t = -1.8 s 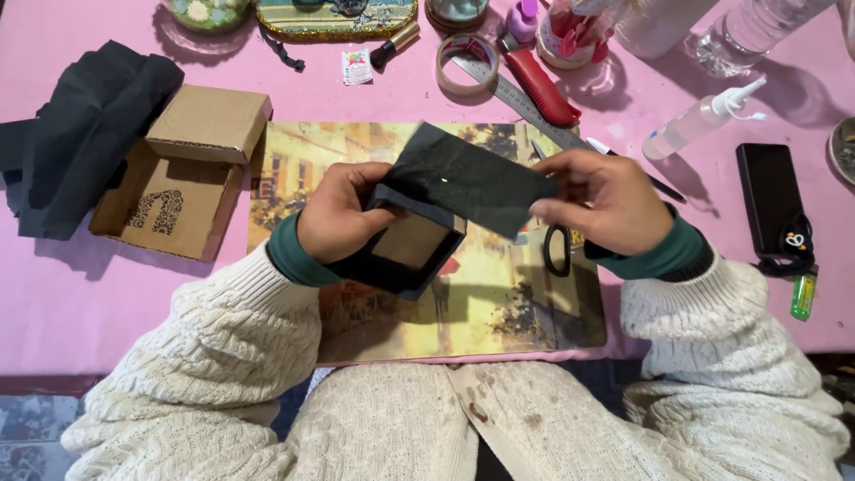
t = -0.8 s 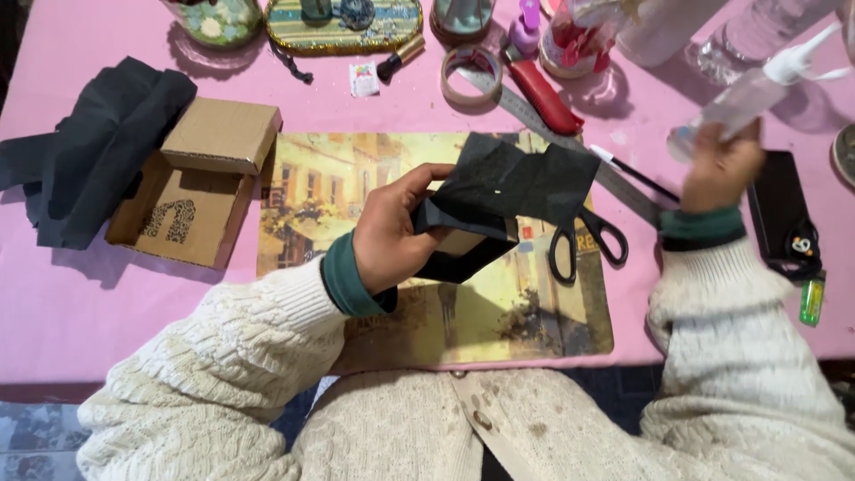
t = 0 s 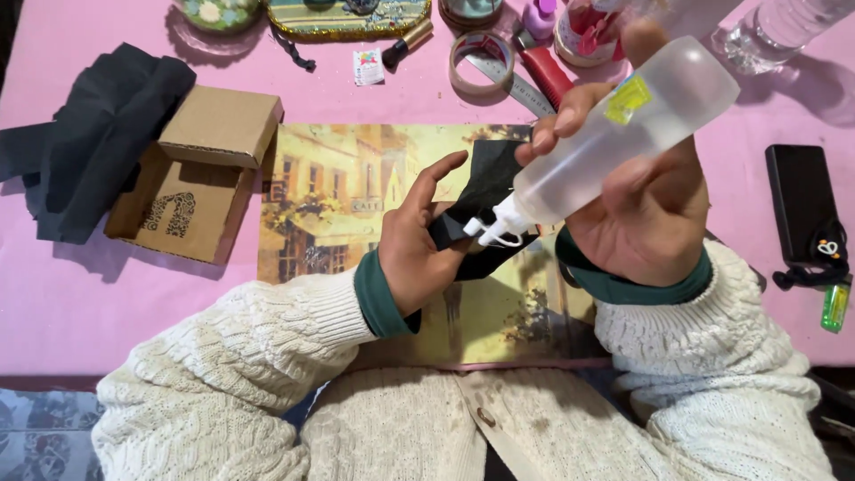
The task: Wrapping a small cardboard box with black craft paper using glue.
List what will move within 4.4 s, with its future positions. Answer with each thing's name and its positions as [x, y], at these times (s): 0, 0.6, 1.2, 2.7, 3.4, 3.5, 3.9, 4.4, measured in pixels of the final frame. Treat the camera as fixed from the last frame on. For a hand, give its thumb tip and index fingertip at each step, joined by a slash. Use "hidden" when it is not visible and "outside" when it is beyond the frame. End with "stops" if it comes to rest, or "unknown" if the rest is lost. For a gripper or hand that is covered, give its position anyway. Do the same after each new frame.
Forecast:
small cardboard box partly wrapped in black paper: [484, 238] [484, 245] [490, 250] [482, 246] [472, 238] [470, 236] stops
clear glue bottle with white nozzle: [608, 139] [578, 156] [563, 165] [597, 164] [624, 156] [635, 146] [668, 144] [718, 136]
left hand: [464, 240]/[463, 155] [471, 244]/[476, 208] [454, 256]/[480, 221] [463, 251]/[474, 216] [457, 245]/[468, 216] [453, 242]/[465, 212] [450, 241]/[459, 208] [445, 242]/[460, 211]
right hand: [632, 171]/[631, 35] [569, 216]/[567, 126] [534, 207]/[563, 130] [550, 205]/[580, 135] [571, 198]/[623, 168] [574, 194]/[608, 130] [597, 190]/[621, 116] [634, 175]/[694, 159]

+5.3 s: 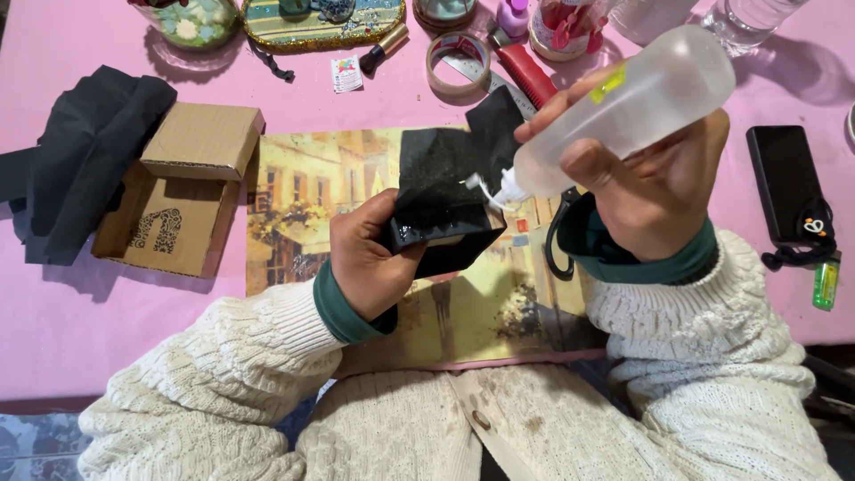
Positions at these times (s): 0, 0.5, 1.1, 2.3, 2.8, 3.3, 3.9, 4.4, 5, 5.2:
small cardboard box partly wrapped in black paper: [445, 232] [443, 232] [443, 250] [443, 255] [443, 253] [437, 243] [433, 239] [438, 247] stops
clear glue bottle with white nozzle: [613, 120] [614, 126] [703, 92] [631, 165] [616, 175] [622, 179] [615, 183] [618, 161] [612, 168] [606, 175]
left hand: [427, 239]/[438, 203] [424, 237]/[439, 199] [407, 226]/[423, 186] [428, 208]/[437, 190] [425, 205]/[433, 187] [419, 196]/[426, 180] [413, 192]/[421, 175] [422, 199]/[432, 183] stops
right hand: [561, 166]/[575, 96] [571, 169]/[587, 102] [706, 116]/[681, 36] [603, 198]/[627, 117] [587, 215]/[607, 138] [589, 216]/[608, 139] [587, 218]/[604, 138] [593, 191]/[628, 109] [584, 195]/[619, 120] [585, 208]/[604, 132]

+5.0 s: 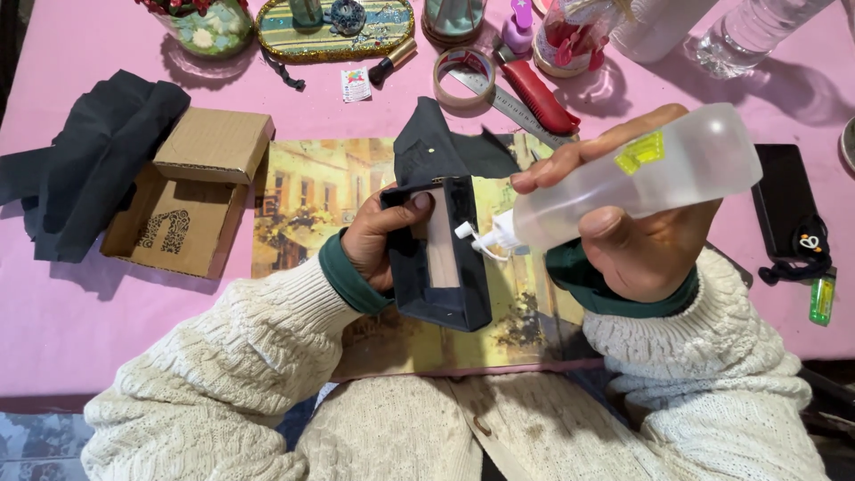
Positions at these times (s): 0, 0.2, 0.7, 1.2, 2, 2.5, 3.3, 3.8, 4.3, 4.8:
clear glue bottle with white nozzle: [621, 182] [615, 188] [621, 193] [621, 173] [732, 78] [723, 129] [704, 128] [693, 139] stops
left hand: [424, 205]/[432, 189] [428, 207]/[438, 191] [422, 200]/[432, 185] [420, 197]/[433, 183] [423, 207]/[432, 172] [403, 213]/[428, 170] [411, 221]/[440, 181] [413, 224]/[446, 184] [434, 227]/[436, 196] [431, 215]/[429, 184]
right hand: [591, 208]/[624, 138] [592, 220]/[610, 149] [590, 228]/[609, 150] [595, 203]/[616, 132] [690, 91]/[725, 65] [687, 145]/[696, 130] [676, 142]/[684, 129] [631, 128]/[643, 106] [529, 184]/[540, 168] [528, 205]/[542, 186]

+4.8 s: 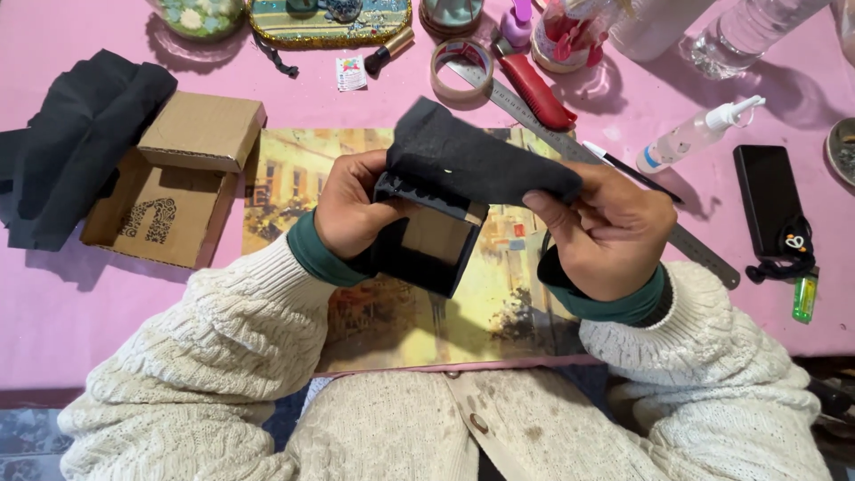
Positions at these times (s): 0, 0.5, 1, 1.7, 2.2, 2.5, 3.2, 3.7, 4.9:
small cardboard box partly wrapped in black paper: [427, 230] [434, 232] [430, 223] [433, 221] [438, 221] [441, 221] [443, 236] stops
left hand: [428, 206]/[427, 175] [422, 217]/[438, 195] [418, 210]/[443, 184] [416, 221]/[439, 191] [413, 222]/[435, 178] [419, 221]/[436, 179] [412, 227]/[430, 169] [412, 220]/[418, 144] [429, 224]/[421, 137]
right hand: [528, 196]/[542, 177] [467, 234]/[502, 145] [470, 220]/[462, 223] [424, 241]/[422, 216] [441, 248]/[417, 235] [431, 250]/[416, 240] [535, 284]/[423, 181] [496, 327]/[404, 222] [505, 306]/[414, 212]

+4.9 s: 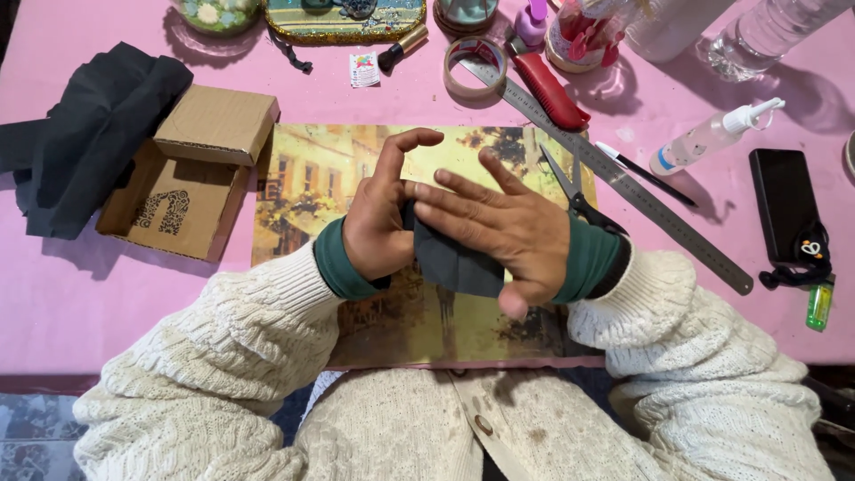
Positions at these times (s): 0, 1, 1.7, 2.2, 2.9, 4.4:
small cardboard box partly wrapped in black paper: [454, 238] [441, 222] [442, 223] [439, 223] [428, 205] [448, 203]
left hand: [441, 224]/[437, 136] [440, 206]/[413, 113] [442, 209]/[411, 114] [438, 205]/[407, 112] [404, 173]/[397, 131] [416, 191]/[425, 141]
right hand: [519, 311]/[427, 211] [595, 283]/[475, 175] [576, 176]/[486, 136] [556, 181]/[463, 159] [466, 230]/[488, 120] [481, 218]/[501, 128]

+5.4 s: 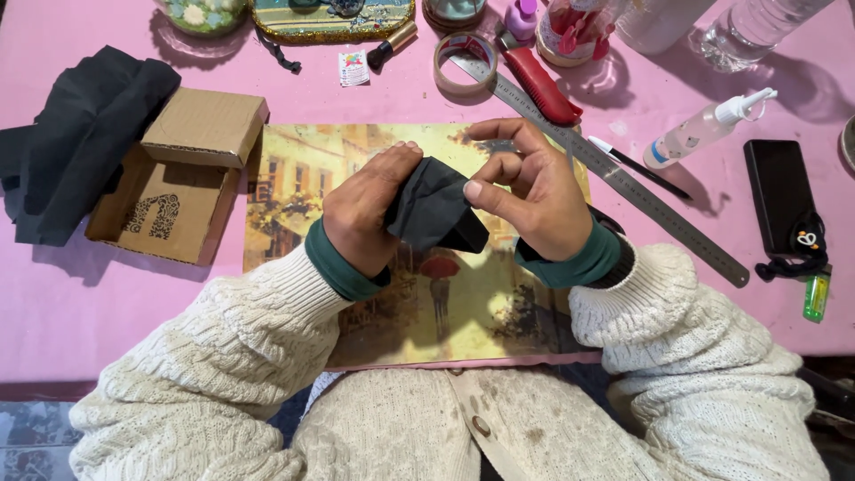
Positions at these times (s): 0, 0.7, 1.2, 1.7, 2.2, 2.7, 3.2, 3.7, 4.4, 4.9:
small cardboard box partly wrapped in black paper: [436, 206] [427, 210] [427, 212] [428, 203] [430, 202] [426, 202] [431, 219] [422, 228] [427, 247] [420, 247]
left hand: [441, 193]/[421, 145] [431, 198]/[430, 158] [425, 192]/[417, 146] [421, 184]/[408, 142] [420, 176]/[414, 140] [408, 171]/[409, 139] [428, 193]/[420, 149] [417, 222]/[424, 162] [423, 227]/[439, 182] [425, 229]/[440, 184]
right hand: [467, 191]/[474, 131] [460, 208]/[472, 151] [469, 204]/[478, 158] [446, 219]/[459, 177] [464, 200]/[448, 174] [456, 207]/[456, 204] [486, 296]/[462, 148] [587, 341]/[478, 206] [565, 342]/[479, 198] [571, 343]/[484, 209]

